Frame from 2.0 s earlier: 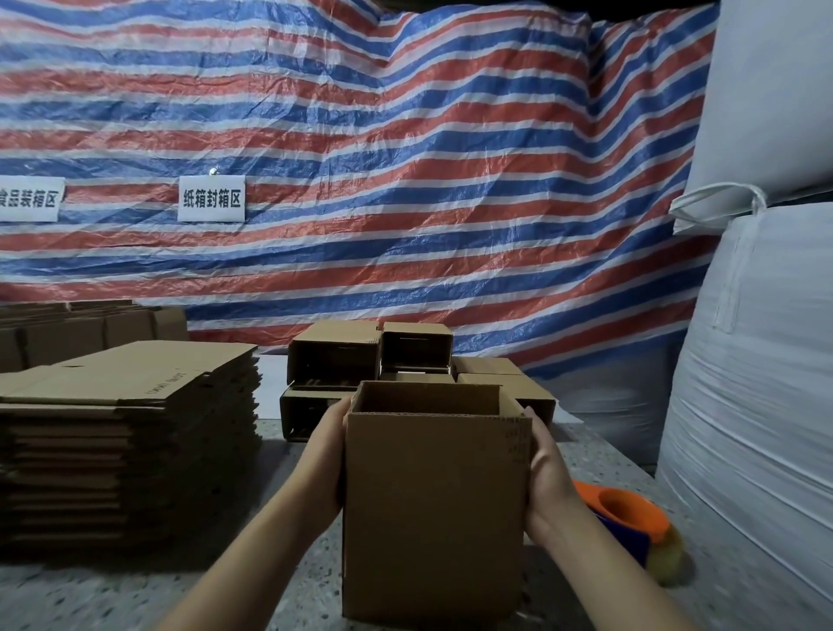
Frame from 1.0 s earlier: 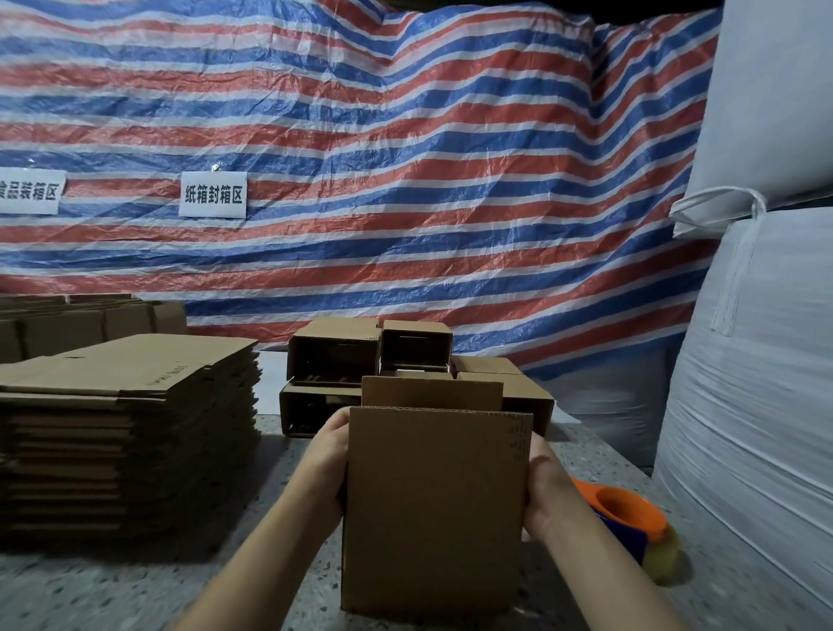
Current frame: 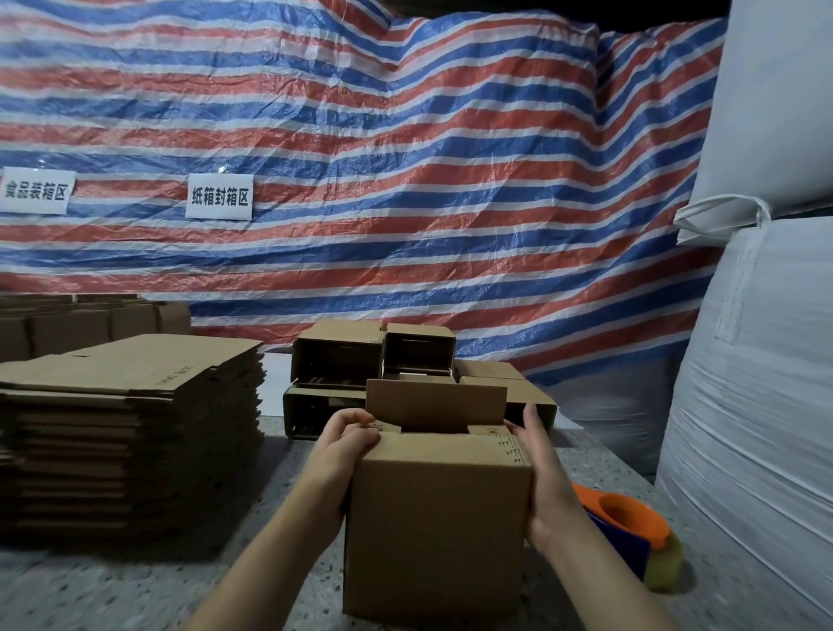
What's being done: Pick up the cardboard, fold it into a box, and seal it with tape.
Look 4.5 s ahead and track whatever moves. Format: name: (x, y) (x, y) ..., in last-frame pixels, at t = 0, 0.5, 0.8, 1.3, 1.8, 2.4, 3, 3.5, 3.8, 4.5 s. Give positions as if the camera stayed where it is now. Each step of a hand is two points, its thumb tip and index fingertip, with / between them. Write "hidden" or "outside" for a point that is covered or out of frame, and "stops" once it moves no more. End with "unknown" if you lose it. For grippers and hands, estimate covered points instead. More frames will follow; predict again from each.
orange and blue tape dispenser: (629, 531) (629, 531) (629, 531) (629, 531) (629, 531) (592, 520) (523, 359) (432, 378) (436, 377) (413, 383)
left hand: (380, 432)/(381, 420) (385, 438)/(378, 382) (382, 435)/(391, 423) (385, 430)/(393, 424) (491, 476)/(475, 421) (489, 456)/(475, 421) (477, 441)/(473, 419) (410, 379)/(436, 395) (388, 357)/(415, 386) (396, 378)/(406, 383)
right hand: (521, 408)/(474, 428) (487, 433)/(488, 394) (494, 434)/(481, 424) (490, 432)/(483, 432) (508, 413)/(488, 417) (554, 514)/(591, 528) (519, 296)/(520, 340) (455, 333)/(467, 357) (457, 333)/(469, 357) (441, 337)/(460, 359)

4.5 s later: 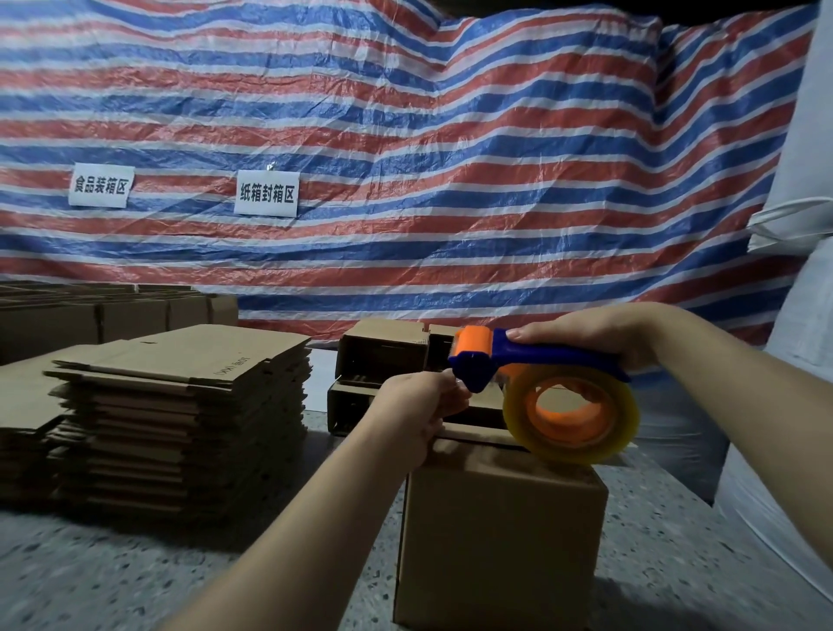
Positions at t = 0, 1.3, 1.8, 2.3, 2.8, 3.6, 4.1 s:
orange and blue tape dispenser: (551, 390) (546, 394) (543, 399) (540, 405) (539, 400) (552, 400) (623, 412)
left hand: (452, 381)/(463, 386) (392, 405)/(390, 425) (396, 420)/(392, 448) (402, 432)/(409, 463) (387, 440)/(401, 460) (427, 431)/(433, 407) (435, 431)/(442, 420)
right hand: (507, 339)/(520, 365) (487, 375)/(532, 390) (483, 375)/(528, 390) (481, 378)/(519, 389) (480, 378)/(524, 388) (476, 381)/(520, 390) (555, 397)/(599, 398)

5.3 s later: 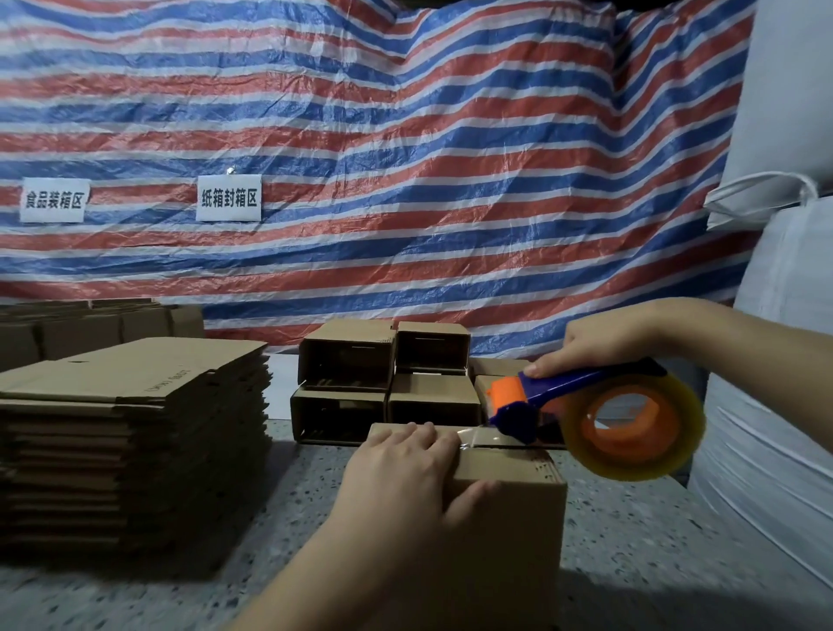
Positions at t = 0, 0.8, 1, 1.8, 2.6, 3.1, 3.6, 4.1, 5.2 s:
brown cardboard box: (462, 527) (450, 528) (454, 528) (454, 533) (454, 532) (452, 537) (459, 535) (464, 551) (464, 551)
orange and blue tape dispenser: (604, 414) (683, 451) (741, 439) (649, 499) (721, 553) stops
left hand: (496, 488)/(465, 425) (559, 507)/(509, 430) (569, 504)/(526, 430) (568, 500)/(547, 430) (562, 500)/(544, 427) (565, 496)/(528, 417) (560, 507)/(523, 400) (496, 460)/(441, 365) (361, 460)/(364, 491)
right hand: (519, 363)/(570, 394) (567, 391)/(609, 422) (616, 381)/(662, 418) (579, 471)/(635, 489) (549, 426)/(543, 482) (538, 445)/(512, 474) (559, 438)/(518, 433) (558, 476)/(556, 435) (547, 450)/(550, 502)

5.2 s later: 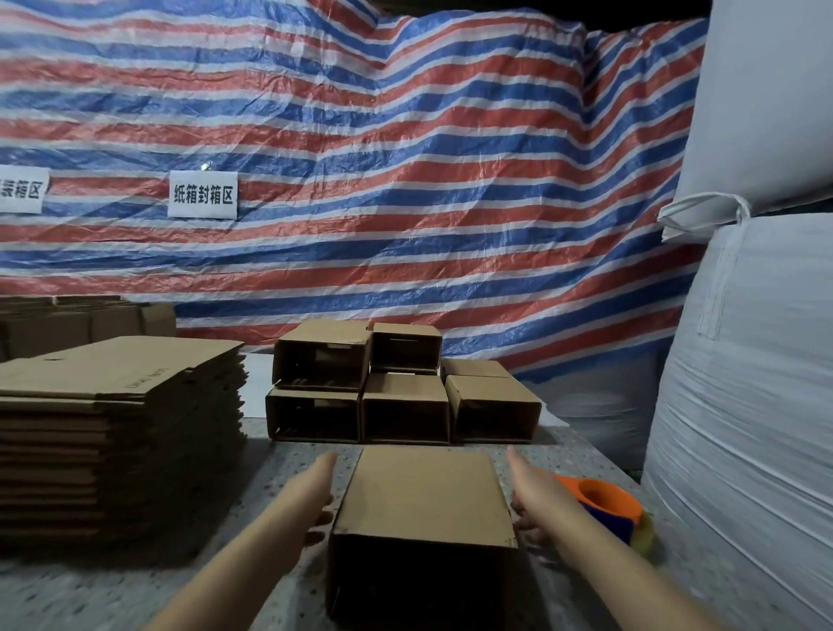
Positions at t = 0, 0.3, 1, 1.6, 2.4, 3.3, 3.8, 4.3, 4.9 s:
brown cardboard box: (423, 533) (425, 538) (429, 343) (413, 356) (407, 351) stops
brown cardboard box: (117, 364) (117, 364) (117, 364) (117, 364) (117, 364) (119, 369) (129, 367) (220, 304) (376, 363)
left hand: (333, 452)/(336, 482) (359, 487)/(345, 479) (380, 341)/(389, 315) (377, 344)/(386, 333) (377, 316)/(372, 323) (187, 367)/(157, 349) (183, 387)/(162, 390) (232, 257)/(211, 271) (303, 234)/(291, 270)
right hand: (504, 442)/(505, 488) (487, 501)/(477, 515) (473, 322)/(458, 330) (454, 342)/(439, 350) (465, 314)/(461, 325) (387, 364)/(401, 344) (375, 383)/(391, 369) (369, 356)/(382, 355) (486, 244)/(470, 278)

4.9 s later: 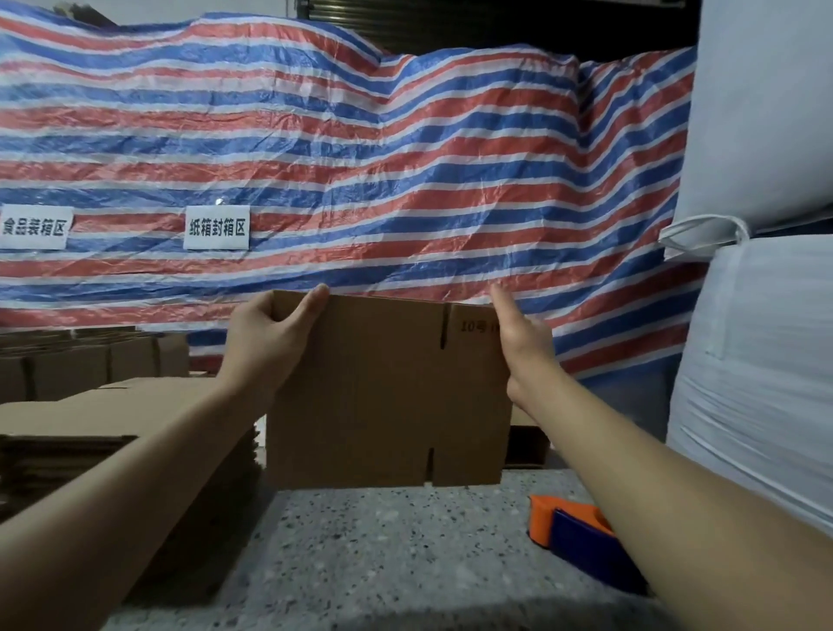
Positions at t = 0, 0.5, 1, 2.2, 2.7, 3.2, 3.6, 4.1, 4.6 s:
brown cardboard box: (388, 390) (418, 478) (419, 508) (437, 535) (444, 536) (451, 536) (447, 537) (441, 537) (438, 545)
left hand: (325, 281)/(314, 312) (348, 387)/(339, 404) (361, 419)/(364, 442) (368, 428)/(402, 456) unknown
right hand: (494, 281)/(480, 312) (510, 383)/(495, 415) (505, 408)/(500, 421) (521, 417)/(474, 446) unknown

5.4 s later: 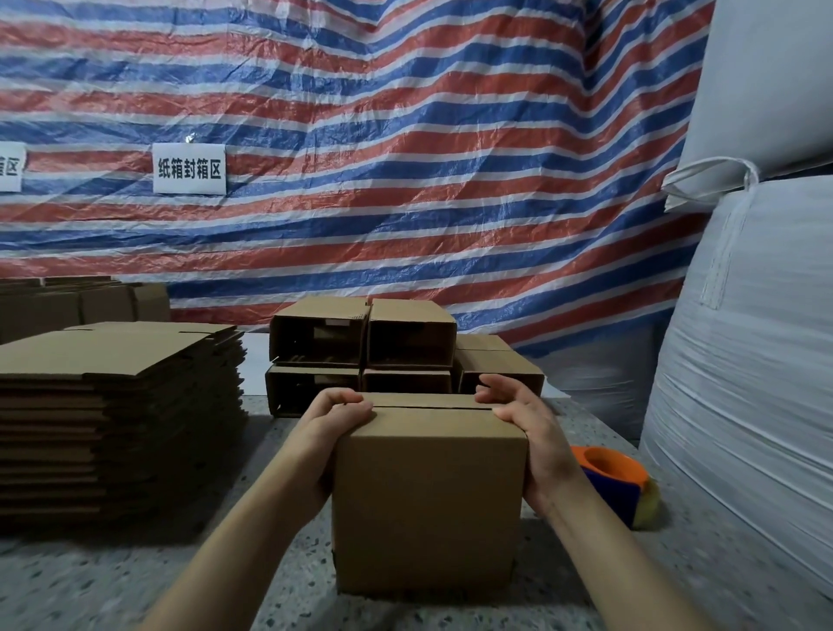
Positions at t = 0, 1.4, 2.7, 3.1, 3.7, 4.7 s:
orange and blue tape dispenser: (613, 484) (581, 473) (478, 342) (476, 342) (472, 344) (493, 358)
left hand: (378, 410)/(373, 403) (488, 421)/(461, 390) (359, 309)/(404, 344) (393, 309)/(412, 329) (391, 320)/(401, 331) (339, 350)/(345, 360)
right hand: (493, 404)/(476, 379) (543, 477)/(582, 487) (453, 295)/(452, 327) (448, 293)/(452, 327) (445, 296)/(449, 328) (435, 318)/(464, 337)

